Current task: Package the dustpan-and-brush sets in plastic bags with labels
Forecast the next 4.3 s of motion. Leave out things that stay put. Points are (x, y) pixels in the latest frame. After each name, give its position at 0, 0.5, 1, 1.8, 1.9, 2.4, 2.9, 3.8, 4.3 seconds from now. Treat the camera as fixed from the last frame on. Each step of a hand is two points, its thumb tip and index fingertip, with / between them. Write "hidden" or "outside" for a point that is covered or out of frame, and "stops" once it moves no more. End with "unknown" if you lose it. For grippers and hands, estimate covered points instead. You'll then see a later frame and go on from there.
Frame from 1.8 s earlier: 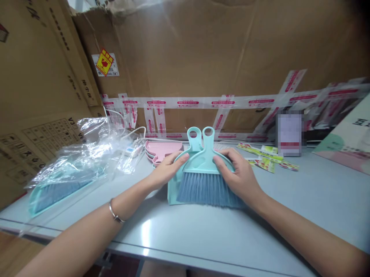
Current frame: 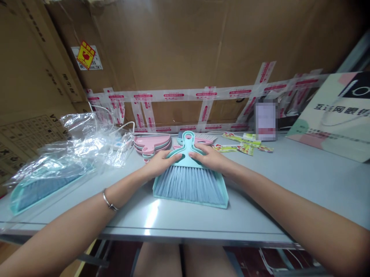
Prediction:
teal dustpan: (190, 175) (192, 176) (191, 174) (189, 165) (188, 160) (184, 152) (185, 144) (184, 160) (181, 160)
teal brush with blue bristles: (189, 168) (189, 170) (188, 169) (184, 156) (183, 151) (180, 143) (179, 138) (176, 154) (188, 163)
yellow-green paper label: (261, 147) (259, 146) (256, 144) (186, 173) (191, 162) (190, 154) (189, 147) (185, 156) (179, 164)
clear plastic bag: (112, 145) (112, 145) (112, 145) (112, 145) (112, 145) (112, 145) (112, 145) (150, 124) (165, 137)
left hand: (184, 154)/(183, 160) (183, 157)/(181, 162) (183, 157)/(181, 161) (180, 151)/(180, 155) (177, 147)/(178, 149) (175, 143)/(175, 142) (181, 147)/(173, 138) (152, 135)/(153, 136) (176, 145)/(181, 145)
right hand: (188, 153)/(186, 149) (241, 137)/(253, 139) (248, 140)/(266, 141) (193, 160)/(196, 158) (199, 152)/(202, 151) (199, 146)/(204, 145) (192, 142)/(191, 139) (189, 150)/(187, 146) (184, 153)/(182, 148)

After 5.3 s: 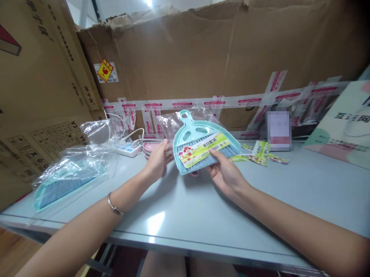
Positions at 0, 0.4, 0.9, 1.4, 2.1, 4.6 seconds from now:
teal dustpan: (202, 145) (208, 143) (207, 142) (209, 142) (209, 143) (209, 210)
teal brush with blue bristles: (197, 137) (202, 137) (201, 136) (204, 136) (204, 137) (204, 197)
yellow-green paper label: (203, 149) (208, 146) (208, 146) (211, 145) (210, 146) (214, 217)
clear plastic bag: (191, 131) (200, 137) (200, 136) (202, 136) (203, 138) (211, 214)
left hand: (167, 138)/(175, 140) (183, 150)/(189, 153) (183, 152)/(182, 159) (191, 158)/(187, 163) (187, 157)/(183, 166) (171, 233)/(174, 240)
right hand: (210, 149)/(209, 143) (214, 148)/(215, 141) (215, 148)/(215, 140) (217, 146)/(219, 137) (216, 147)/(218, 138) (270, 249)/(266, 249)

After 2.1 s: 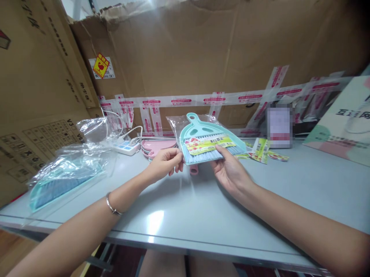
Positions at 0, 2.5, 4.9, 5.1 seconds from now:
teal dustpan: (208, 141) (208, 211) hidden (340, 159)
teal brush with blue bristles: (203, 135) (203, 197) hidden (338, 159)
yellow-green paper label: (209, 144) (212, 216) hidden (355, 176)
clear plastic bag: (202, 135) (209, 213) hidden (345, 165)
pink dustpan: (158, 145) (158, 145) hidden (166, 156)
left hand: (186, 155)/(182, 164) (168, 234)/(172, 242) unknown
right hand: (215, 145)/(218, 136) (270, 250)/(266, 250) unknown

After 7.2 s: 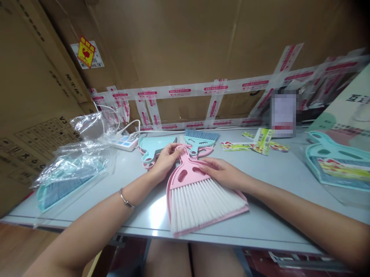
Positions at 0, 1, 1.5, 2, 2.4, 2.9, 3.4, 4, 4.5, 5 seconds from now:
pink dustpan: (205, 197) (196, 180) (194, 169) (192, 159) (191, 158) (195, 155) (208, 144) (231, 140) (224, 156) (206, 161)
pink brush with white bristles: (195, 183) (192, 168) (189, 159) (184, 149) (184, 149) (187, 147) (199, 136) (222, 131) (214, 146) (198, 150)
yellow-green paper label: (262, 140) (261, 140) (247, 114) (216, 140) (193, 159) (197, 157) (209, 147) (232, 140) (224, 155) (204, 159)
clear plastic bag: (90, 127) (90, 127) (90, 127) (90, 127) (90, 127) (90, 128) (92, 128) (147, 147) (155, 143) (173, 139)
left hand: (185, 147)/(183, 148) (184, 151)/(183, 151) (176, 143)/(175, 145) (168, 142)/(167, 143) (168, 140)/(169, 140) (120, 146)/(111, 135) (115, 143)/(114, 132) (144, 151)/(152, 155) (162, 152)/(162, 154) (182, 159)/(180, 164)
right hand: (197, 165)/(191, 165) (265, 138)/(280, 141) (251, 121)/(254, 124) unknown

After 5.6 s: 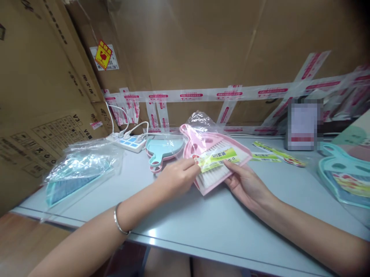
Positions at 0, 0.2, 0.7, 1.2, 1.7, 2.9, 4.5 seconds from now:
pink dustpan: (214, 159) (210, 160) (208, 153) (202, 156) (202, 155) (206, 146) (206, 145)
pink brush with white bristles: (205, 148) (201, 150) (202, 143) (197, 145) (198, 146) (204, 139) (203, 140)
yellow-green paper label: (217, 158) (213, 159) (209, 153) (199, 153) (201, 154) (204, 147) (204, 155)
clear plastic bag: (197, 137) (187, 145) (199, 138) (199, 148) (201, 154) (207, 154) (205, 148)
left hand: (196, 171)/(196, 175) (198, 170)/(200, 171) (192, 154)/(190, 149) (187, 157)/(189, 154) (194, 174)/(194, 152) (194, 165)/(182, 143) (189, 171)/(188, 151)
right hand: (222, 161)/(222, 150) (216, 162)/(217, 151) (217, 155)/(219, 144) (228, 160)/(228, 152) (219, 166)/(218, 163) (225, 157)/(233, 141) (227, 157)/(227, 145)

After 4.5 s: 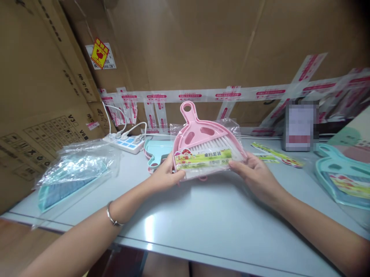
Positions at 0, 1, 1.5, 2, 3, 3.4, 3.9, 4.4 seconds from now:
pink dustpan: (205, 146) (350, 168) stops
pink brush with white bristles: (202, 142) (363, 168) stops
yellow-green paper label: (203, 158) outside stops
clear plastic bag: (205, 150) (368, 182) stops
teal dustpan: (157, 149) (157, 149) (164, 147) (161, 148) (208, 154) (198, 178) (200, 184) (178, 188)
teal brush with blue bristles: hidden (207, 147) (207, 147) (207, 147) (211, 145) (213, 144) (238, 133) (203, 175)
yellow-green paper label: (266, 158) (266, 158) (266, 158) (266, 158) (266, 158) (266, 158) (257, 171) (277, 176)
left hand: (189, 173)/(187, 153) (182, 151)/(190, 156) (169, 159)/(166, 152) (148, 154)/(149, 154) (177, 149)/(173, 136) (185, 161)/(189, 156) (187, 157)/(191, 165) (185, 153)/(191, 158)

